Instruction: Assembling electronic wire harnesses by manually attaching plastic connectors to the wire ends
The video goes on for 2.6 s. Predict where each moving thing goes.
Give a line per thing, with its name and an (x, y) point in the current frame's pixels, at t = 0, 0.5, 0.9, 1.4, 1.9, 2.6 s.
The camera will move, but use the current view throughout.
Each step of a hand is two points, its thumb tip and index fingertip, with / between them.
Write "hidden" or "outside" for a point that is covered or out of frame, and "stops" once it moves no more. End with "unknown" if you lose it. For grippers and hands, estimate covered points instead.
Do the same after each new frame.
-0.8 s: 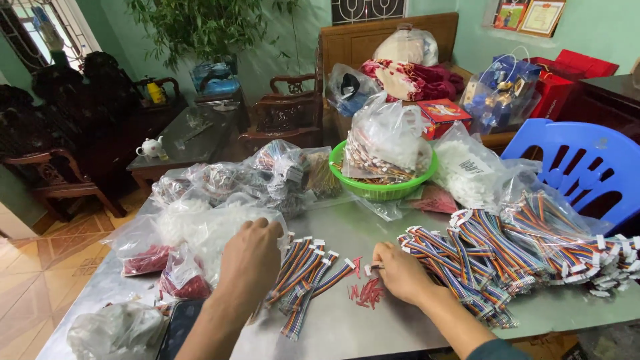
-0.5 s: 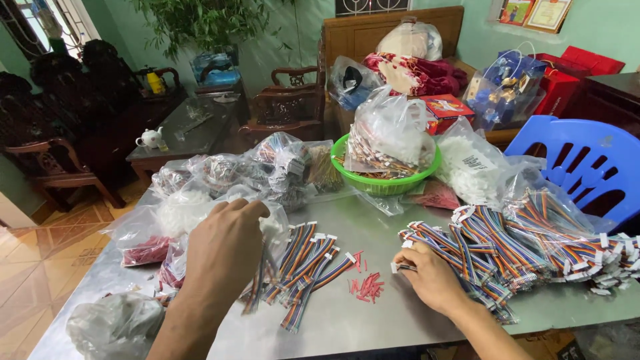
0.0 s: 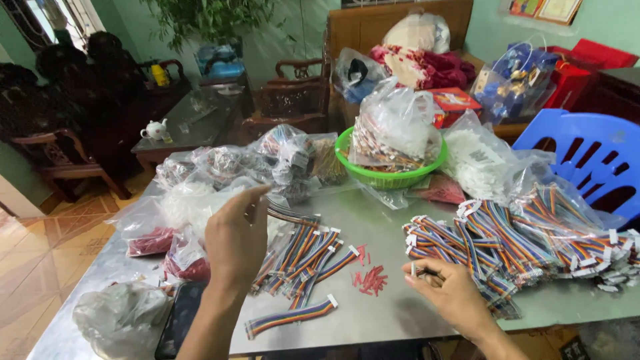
rainbow ribbon cable with white connector: (285, 213) (398, 301) (415, 298) (410, 299) (405, 293) (403, 292)
small white connector with dark wires: (419, 273) (405, 301) (389, 321) (382, 317) hidden hidden
left hand: (266, 203)/(271, 195) (365, 305)/(368, 292) (373, 309)/(372, 296) (372, 311)/(378, 303) (378, 316)/(376, 309) (370, 313)/(370, 306)
right hand: (409, 280)/(404, 277) (385, 304)/(381, 298) (390, 323)/(376, 300) (378, 326)/(369, 290) (386, 317)/(398, 324) (381, 319)/(391, 326)

